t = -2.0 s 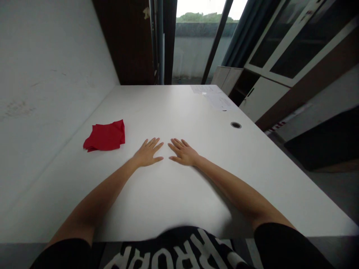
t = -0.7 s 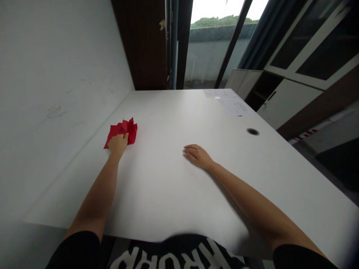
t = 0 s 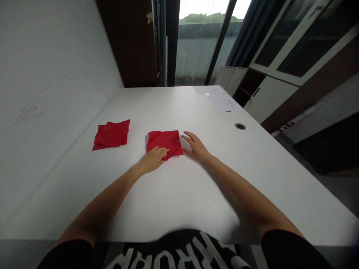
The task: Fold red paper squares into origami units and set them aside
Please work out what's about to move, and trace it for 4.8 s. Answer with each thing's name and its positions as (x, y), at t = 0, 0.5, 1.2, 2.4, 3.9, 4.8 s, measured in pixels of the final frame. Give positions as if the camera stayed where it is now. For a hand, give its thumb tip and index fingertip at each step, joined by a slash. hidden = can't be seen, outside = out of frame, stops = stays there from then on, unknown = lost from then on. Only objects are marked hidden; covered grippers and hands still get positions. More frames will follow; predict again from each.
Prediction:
red paper square: (164, 143) (167, 146) (170, 139) (168, 151) (170, 145) (168, 150)
left hand: (164, 160)/(169, 156) (161, 153)/(164, 149) (156, 150)/(159, 146) (152, 145)/(153, 144) (162, 151)/(160, 135) (160, 159)/(167, 155)
right hand: (183, 149)/(181, 136) (183, 154)/(175, 151) (189, 140)/(185, 142) (187, 145)/(185, 143) (182, 146)/(183, 134) (178, 158)/(172, 156)

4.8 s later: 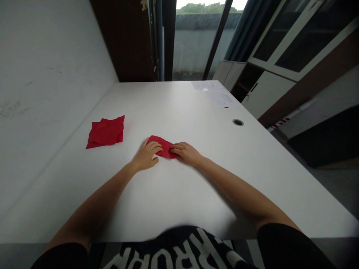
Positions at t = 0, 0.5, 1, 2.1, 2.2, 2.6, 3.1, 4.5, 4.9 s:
red paper square: (164, 148) (164, 147) (165, 147) (163, 146) (162, 148) (163, 148) (171, 141) (166, 153) (167, 150)
left hand: (157, 157)/(164, 152) (162, 155)/(161, 157) (162, 153)/(162, 153) (153, 149)/(163, 145) (151, 149)/(161, 144) (153, 152)/(161, 145) (160, 147)/(160, 136) (168, 161)/(165, 155) (164, 157)/(165, 158)
right hand: (175, 156)/(169, 154) (173, 150)/(177, 154) (173, 148)/(177, 146) (167, 162)/(163, 154) (168, 161)/(164, 153) (172, 157)/(168, 148) (175, 144)/(172, 143) (175, 157)/(173, 156) (176, 157)/(173, 158)

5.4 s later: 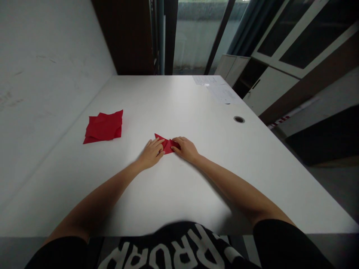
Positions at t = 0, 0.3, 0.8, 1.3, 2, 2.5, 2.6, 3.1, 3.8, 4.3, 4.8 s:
red paper square: (167, 146) (168, 146) (168, 146) (167, 144) (161, 138) (167, 144) (169, 147) (172, 150) (170, 151) (165, 149) (166, 152)
left hand: (164, 152)/(164, 152) (163, 151)/(169, 147) (163, 152)/(168, 147) (163, 151)/(162, 137) (160, 144)/(160, 139) (162, 147)/(163, 143) (163, 148)/(165, 146) (165, 148)/(165, 138) (165, 150)/(165, 137) (156, 149)/(164, 144) (163, 158)/(166, 144)
right hand: (172, 147)/(172, 143) (174, 146)/(175, 141) (180, 140)/(180, 143) (176, 146)/(176, 148) (173, 145)/(172, 146) (173, 146)/(172, 141) (173, 147)/(172, 137) (174, 146)/(177, 147) (177, 146)/(172, 142) (177, 148)/(169, 143) (173, 155)/(168, 151)

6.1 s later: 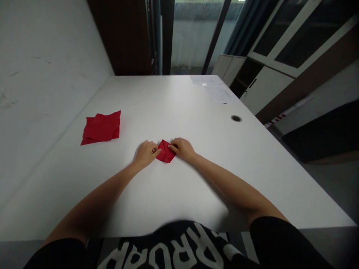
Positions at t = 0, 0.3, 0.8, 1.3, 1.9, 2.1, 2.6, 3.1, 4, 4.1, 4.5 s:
red paper square: (165, 152) (165, 152) (164, 149) (165, 147) (164, 147) (163, 146) (162, 143) (164, 154) (164, 148) stops
left hand: (161, 150)/(157, 154) (160, 150)/(165, 143) (159, 150)/(163, 141) (161, 155)/(164, 144) (162, 156)/(164, 143) (162, 157)/(165, 144) (157, 142)/(160, 141) (159, 145)/(161, 142) (157, 152)/(162, 149) (158, 151)/(162, 150) (157, 146)/(159, 144)
right hand: (169, 146)/(172, 149) (169, 147)/(171, 145) (170, 151)/(165, 146) (173, 150)/(168, 143) (173, 153)/(165, 148) (170, 152)/(165, 149) (176, 141)/(170, 143) (171, 152)/(164, 150) (169, 151)/(167, 149) (168, 151)/(169, 150) (169, 145)/(172, 148)

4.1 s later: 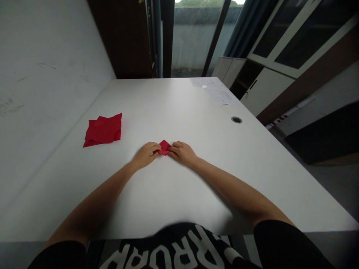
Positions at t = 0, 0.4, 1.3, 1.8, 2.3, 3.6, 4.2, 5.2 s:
red paper square: (164, 148) (163, 148) (165, 147) (166, 148) (165, 146) (164, 143) (169, 141) (166, 145)
left hand: (159, 152)/(163, 152) (157, 148)/(160, 146) (161, 155)/(166, 145) (163, 157)/(166, 146) (163, 156)/(164, 144) (158, 145)/(162, 139) (163, 146)/(164, 134) (161, 144)/(164, 141)
right hand: (169, 153)/(169, 152) (170, 147)/(173, 150) (170, 152)/(169, 152) (172, 155)/(171, 155) (170, 155)/(168, 152) (167, 146)/(167, 142) (165, 143)/(165, 141) (168, 146)/(168, 146)

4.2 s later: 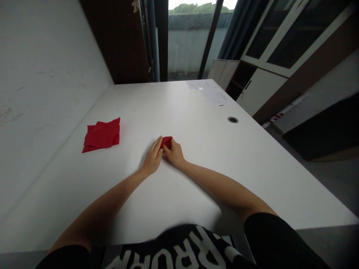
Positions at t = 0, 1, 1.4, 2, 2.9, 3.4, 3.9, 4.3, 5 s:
red paper square: (167, 143) (164, 148) (164, 149) (162, 152) (164, 155) (166, 154) (159, 148) (164, 152) (165, 152)
left hand: (161, 149)/(162, 136) (159, 146)/(163, 143) (159, 146)/(163, 145) (159, 146)/(162, 145) (160, 147)/(163, 150) (160, 147)/(163, 147) (153, 144)/(154, 142) (158, 147)/(160, 144) (158, 147)/(161, 144)
right hand: (164, 145)/(164, 144) (166, 148)/(166, 148) (165, 148)/(165, 145) (164, 149)/(165, 150) (167, 153)/(164, 149) (165, 151)/(166, 146) (172, 137)/(168, 140) (175, 141)/(161, 137) (173, 141)/(163, 139)

